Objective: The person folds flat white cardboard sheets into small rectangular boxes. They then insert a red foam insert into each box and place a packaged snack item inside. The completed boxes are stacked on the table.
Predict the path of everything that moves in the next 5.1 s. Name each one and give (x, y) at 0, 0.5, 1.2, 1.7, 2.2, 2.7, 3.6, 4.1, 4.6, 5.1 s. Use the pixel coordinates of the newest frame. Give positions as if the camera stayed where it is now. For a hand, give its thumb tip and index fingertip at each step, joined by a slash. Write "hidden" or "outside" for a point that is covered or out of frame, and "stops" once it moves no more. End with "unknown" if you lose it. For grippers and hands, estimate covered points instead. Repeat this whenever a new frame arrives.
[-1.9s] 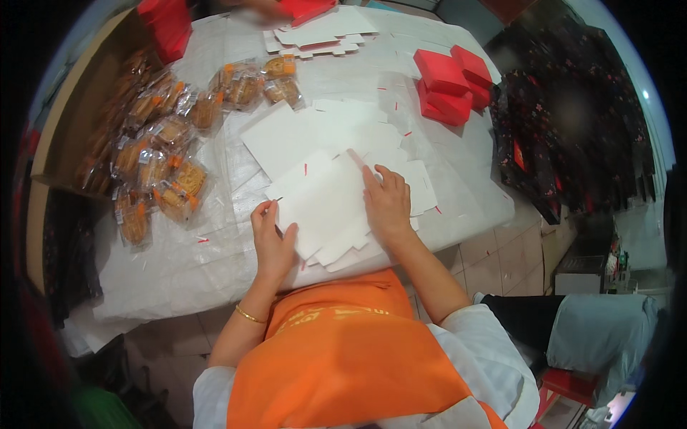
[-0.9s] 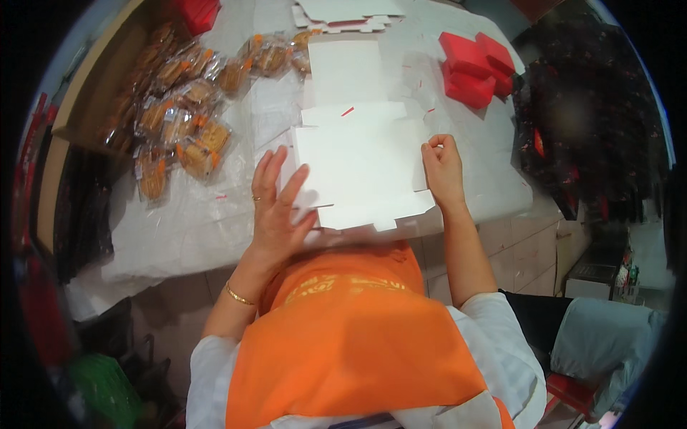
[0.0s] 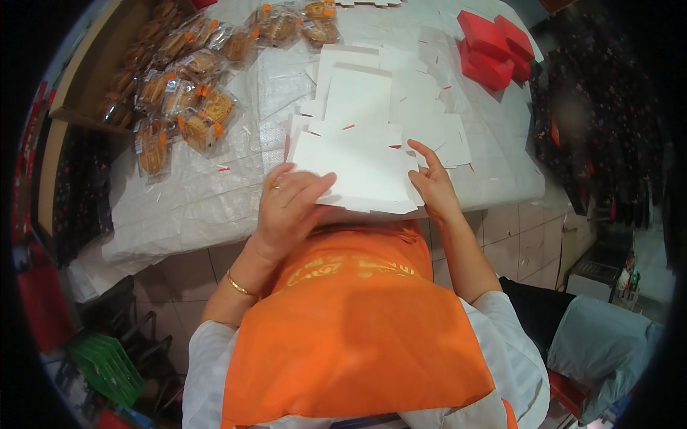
red and white folding cardboard box: (357, 159) (376, 145) (370, 191) (377, 204) (345, 204) (350, 206) (351, 210) (341, 214) (334, 219) (335, 217)
left hand: (321, 203)/(324, 177) (405, 204)/(407, 195) (340, 226)/(329, 142) (355, 233)/(361, 206) (331, 220)/(331, 208) (340, 224)/(342, 220) (344, 216)/(345, 211) (333, 214)/(329, 199) (325, 216)/(318, 201) (325, 216)/(326, 202)
right hand: (410, 176)/(409, 147) (414, 170)/(416, 155) (414, 152)/(402, 144) (379, 153)/(365, 146) (387, 214)/(382, 203) (361, 141)/(356, 132) (366, 175)/(348, 172) (361, 184)/(347, 174) (363, 190)/(356, 184) (366, 190)/(354, 187)

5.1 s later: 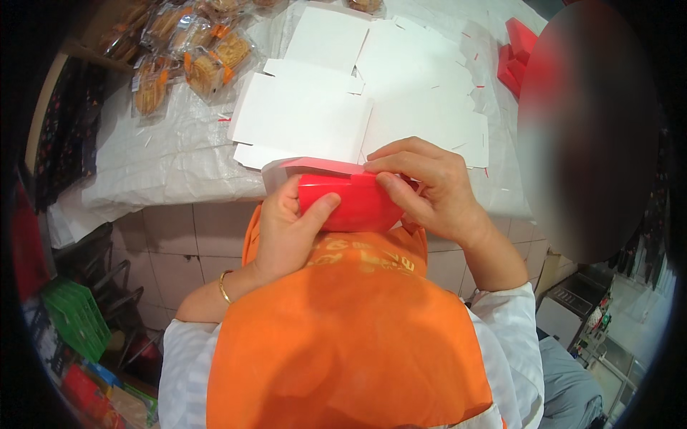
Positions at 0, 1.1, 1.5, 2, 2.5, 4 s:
red and white folding cardboard box: (346, 196) (347, 196) (347, 193) (350, 195) (349, 198) (373, 189)
left hand: (334, 194)/(337, 177) (320, 183)/(338, 179) (315, 177)/(337, 182) (311, 177)/(336, 175) (311, 175)/(335, 191) (302, 144)/(310, 156)
right hand: (388, 174)/(375, 168) (386, 175)/(368, 167) (387, 177)/(368, 170) (387, 181)/(370, 175) (389, 189)/(369, 185) (443, 147)/(432, 158)

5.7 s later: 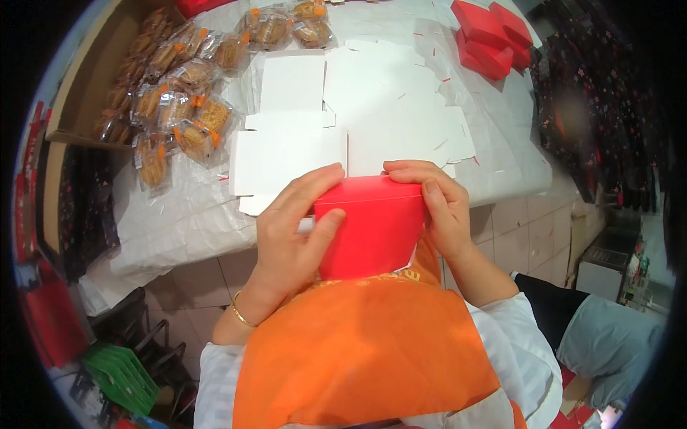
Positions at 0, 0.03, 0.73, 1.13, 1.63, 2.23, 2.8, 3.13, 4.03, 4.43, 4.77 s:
red and white folding cardboard box: (368, 225) (368, 225) (387, 113) (237, 164) (308, 188) (338, 186) (358, 203) (355, 206) (365, 227) stops
red and white folding cardboard box: (290, 150) (290, 150) (290, 150) (290, 150) (290, 150) (263, 164) (261, 179) stops
pastry in clear wrapper: (312, 32) (312, 32) (312, 32) (312, 32) (319, 44) (340, 75) (355, 118) (340, 153) hidden hidden hidden
left hand: (332, 209)/(335, 172) (331, 208)/(336, 174) (307, 188)/(294, 159) (220, 186)/(212, 170) (291, 193)/(274, 173) (321, 185)/(302, 161) (342, 196)/(322, 173) (340, 202)/(321, 174) (316, 210)/(322, 205) (316, 219)/(329, 200) (312, 219)/(318, 210)
right hand: (420, 183)/(394, 176) (420, 185)/(394, 178) (436, 119)/(429, 100) (323, 143)/(315, 122) (304, 48)/(315, 41) (345, 86)/(361, 41) (355, 146)/(374, 100) (357, 158)/(352, 129) (421, 190)/(399, 200) (421, 179)/(400, 195) (414, 176)/(403, 186)

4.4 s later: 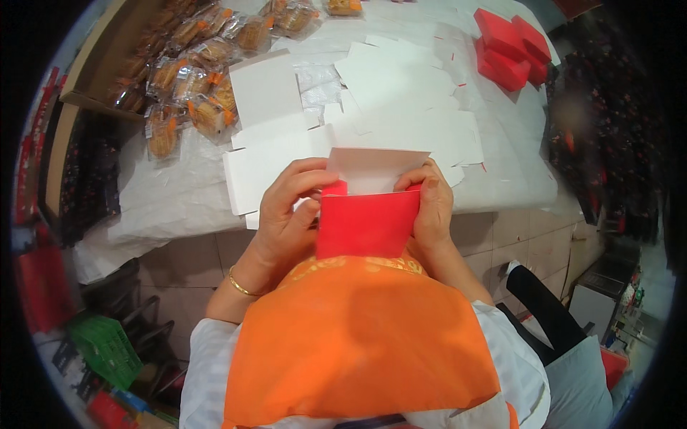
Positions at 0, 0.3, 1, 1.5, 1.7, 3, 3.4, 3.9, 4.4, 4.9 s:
red and white folding cardboard box: (368, 217) (365, 217) (360, 218) (364, 221) (362, 217) (362, 216) (364, 218) (364, 219) (363, 214) (361, 201)
left hand: (320, 200)/(335, 184) (316, 201)/(323, 193) (311, 194)/(303, 201) (312, 198)/(307, 198) (311, 194)/(312, 190) (317, 178)/(327, 174) (316, 186)/(333, 182) (330, 207)/(344, 194) (340, 206)/(335, 179) (343, 189)/(330, 149)
right hand: (428, 174)/(406, 189) (421, 170)/(410, 180) (413, 171)/(405, 187) (427, 177)/(408, 193) (425, 166)/(404, 158) (422, 196)/(401, 184) (423, 196)/(402, 185) (408, 209)/(391, 196) (385, 209)/(393, 178) (371, 214)/(389, 174)

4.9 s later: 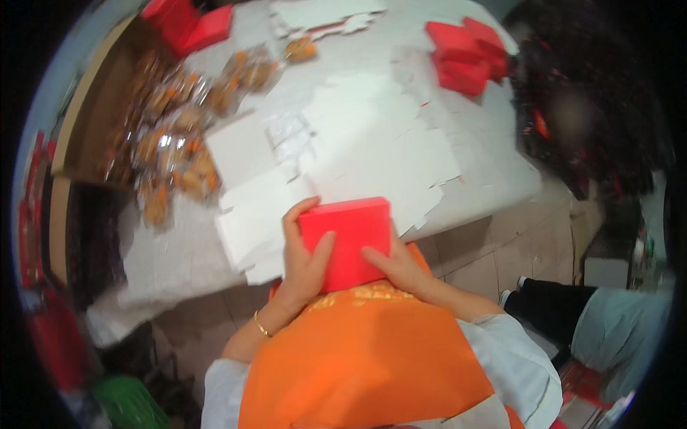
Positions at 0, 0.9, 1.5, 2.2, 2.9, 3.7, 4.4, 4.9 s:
red and white folding cardboard box: (347, 242) (476, 126) (479, 41) (460, 34) stops
left hand: (328, 235)/(309, 200) (276, 224)/(265, 200) (278, 226)/(281, 213) (268, 339)/(269, 343) (267, 310)/(271, 315) (260, 303)/(263, 309) (269, 301)/(274, 309) (211, 287)/(222, 294)
right hand: (359, 252)/(370, 209) (485, 126)/(480, 125) (487, 47)/(488, 52) (491, 245)/(486, 251) (405, 265)/(406, 271) (404, 291)/(403, 296) (383, 273)/(384, 277) (430, 216)/(428, 206)

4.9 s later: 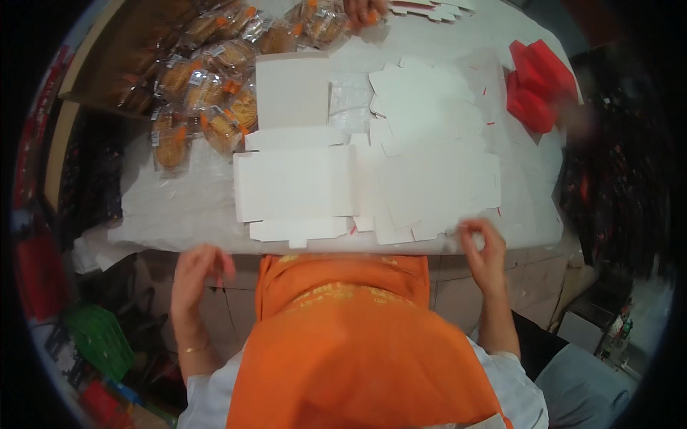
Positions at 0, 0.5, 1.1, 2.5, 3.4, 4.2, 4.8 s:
red and white folding cardboard box: (298, 180) (327, 182) (346, 178) (352, 183) (357, 172) (365, 177) (368, 181)
left hand: (217, 252)/(227, 260) (280, 189)/(279, 179) (301, 192)/(296, 167) (319, 213)/(339, 204) (307, 199)/(329, 183) (313, 184)/(310, 152) (303, 160)/(296, 144)
right hand: (461, 241)/(462, 230) (425, 186)/(438, 162) (399, 183)/(408, 155) (412, 180)/(414, 154) (380, 202)/(385, 200) (351, 233)/(337, 211) (427, 195)/(436, 182)

